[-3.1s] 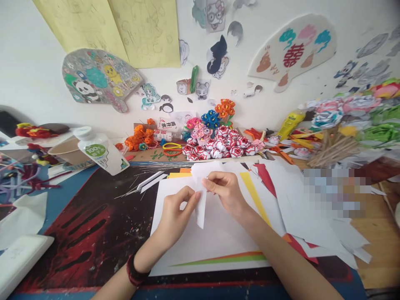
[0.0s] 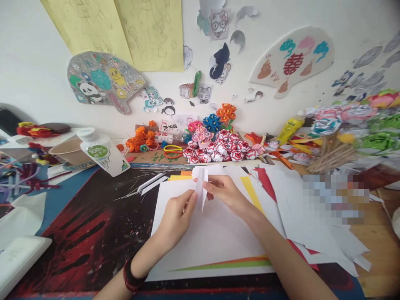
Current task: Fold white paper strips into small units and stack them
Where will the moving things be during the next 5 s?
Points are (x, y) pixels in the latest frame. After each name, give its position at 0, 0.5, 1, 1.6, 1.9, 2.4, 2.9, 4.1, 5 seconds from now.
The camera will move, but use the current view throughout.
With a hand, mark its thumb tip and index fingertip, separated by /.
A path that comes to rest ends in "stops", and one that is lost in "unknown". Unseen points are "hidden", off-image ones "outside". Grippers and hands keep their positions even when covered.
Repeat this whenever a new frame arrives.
small folded white paper strip: (202, 190) (198, 205) (198, 204) (198, 206) (198, 207) (201, 209) (202, 211) (203, 213) (200, 177)
left hand: (198, 195)/(204, 203) (185, 189)/(185, 191) (188, 191)/(190, 191) (192, 189)/(191, 192) (193, 190)/(191, 194) (194, 191)/(192, 195) (190, 190)/(191, 195) (191, 196)/(186, 209) (187, 187)/(184, 191)
right hand: (203, 184)/(199, 188) (193, 196)/(200, 205) (195, 194)/(210, 203) (194, 197)/(211, 203) (193, 197)/(205, 206) (195, 196)/(206, 206) (196, 201)/(206, 210) (196, 201)/(207, 211) (197, 189)/(194, 187)

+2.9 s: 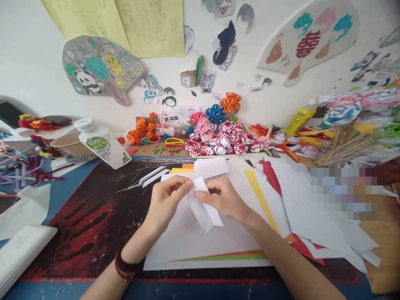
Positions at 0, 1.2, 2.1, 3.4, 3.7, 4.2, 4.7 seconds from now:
small folded white paper strip: (204, 204) (205, 206) (201, 169) (196, 171) stops
left hand: (190, 182)/(192, 188) (192, 189)/(187, 202) (187, 179)/(185, 183) (190, 189)/(195, 189) (190, 183)/(185, 174) (191, 183)/(190, 191) (192, 184)/(187, 195)
right hand: (197, 194)/(208, 203) (197, 194)/(209, 204) (198, 181)/(196, 180) (198, 188)/(200, 195) (198, 188)/(195, 189) (197, 189)/(194, 191) (197, 190)/(194, 192)

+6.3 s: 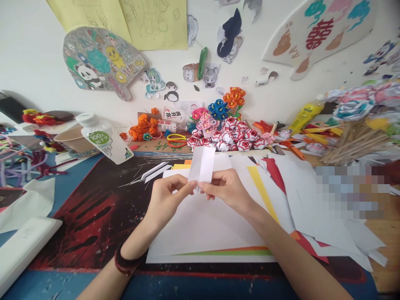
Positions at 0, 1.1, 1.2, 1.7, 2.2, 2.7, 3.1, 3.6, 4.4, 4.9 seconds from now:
small folded white paper strip: (202, 167) (205, 165) (205, 165) (208, 163) (202, 167) (199, 179) (200, 190) (200, 190) (202, 195) (204, 196)
left hand: (196, 183)/(193, 192) (201, 184)/(201, 194) (203, 185)/(201, 194) (202, 185)/(202, 193) (193, 180)/(192, 189) (192, 179)/(191, 176) (188, 179)/(189, 180) (191, 182)/(195, 181) (194, 181)/(193, 185) (195, 181)/(195, 184)
right hand: (200, 185)/(199, 189) (204, 181)/(203, 184) (205, 181)/(203, 184) (205, 179)/(206, 184) (205, 175)/(204, 183) (199, 182)/(199, 185) (196, 186)/(194, 190) (196, 187)/(207, 196) (195, 189)/(206, 198) (197, 186)/(211, 196)

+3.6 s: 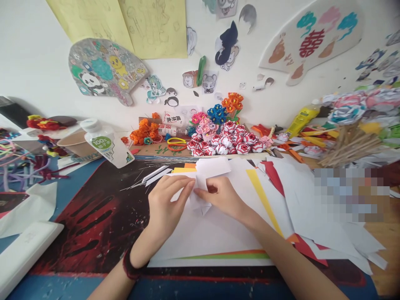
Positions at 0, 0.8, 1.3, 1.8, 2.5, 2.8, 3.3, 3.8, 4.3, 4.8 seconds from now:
small folded white paper strip: (200, 193) (201, 199) (203, 199) (204, 200) (207, 203) (209, 205) (203, 196) (191, 165) (200, 170) (197, 173)
left hand: (191, 186)/(195, 184) (194, 185)/(193, 188) (195, 185)/(194, 188) (191, 182)/(193, 189) (194, 189)/(186, 203) (195, 188)/(194, 196) (192, 185)/(192, 188) (185, 177)/(181, 181) (198, 191)/(196, 181) (189, 191)/(198, 192)
right hand: (196, 190)/(207, 199) (195, 193)/(206, 201) (197, 190)/(210, 200) (197, 193)/(203, 203) (199, 194)/(208, 203) (199, 197)/(202, 205) (199, 194)/(207, 198) (199, 181)/(199, 173) (202, 179)/(206, 187) (201, 184)/(207, 192)

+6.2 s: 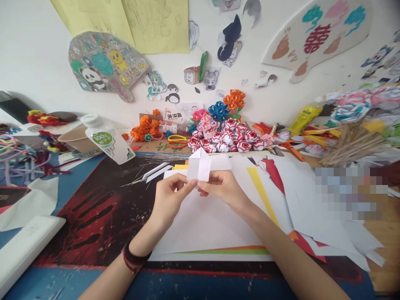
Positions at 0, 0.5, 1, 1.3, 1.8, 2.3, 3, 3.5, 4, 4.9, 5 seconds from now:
small folded white paper strip: (199, 167) (199, 168) (201, 168) (203, 166) (204, 165) (202, 166) (202, 169) (203, 181) (199, 195) stops
left hand: (196, 181)/(195, 187) (197, 182)/(195, 188) (193, 180)/(195, 192) (200, 182)/(201, 193) (204, 186)/(200, 192) (202, 186)/(201, 196) (193, 182)/(194, 193) (193, 184)/(190, 195) (192, 193)/(191, 193) (192, 189)/(194, 187) (192, 189)/(194, 187)
right hand: (199, 184)/(194, 181) (198, 184)/(194, 182) (200, 185)/(200, 186) (202, 182)/(200, 183) (203, 181)/(203, 184) (202, 182)/(203, 185) (200, 184)/(199, 185) (208, 174)/(208, 173) (207, 189)/(214, 190) (213, 191)/(209, 185) (213, 191)/(209, 185)

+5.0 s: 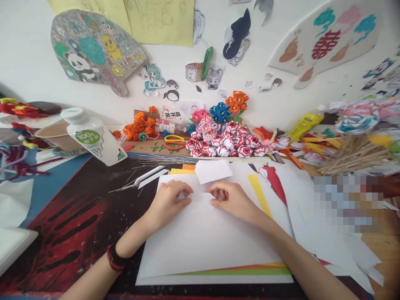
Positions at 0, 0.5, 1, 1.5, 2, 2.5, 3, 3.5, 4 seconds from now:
left hand: (190, 199)/(192, 196) (189, 198)/(192, 197) (190, 198)/(192, 196) (190, 196)/(193, 195) (190, 197)/(197, 195) (188, 198)/(199, 198) (193, 204)/(198, 200) (195, 207)/(199, 203) (195, 207)/(201, 200)
right hand: (213, 201)/(208, 194) (212, 195)/(209, 193) (211, 200)/(208, 192) (211, 198)/(210, 194) (211, 199)/(207, 193) (211, 197)/(207, 197) (212, 197)/(207, 200) (211, 200)/(209, 201) (211, 199)/(210, 203)

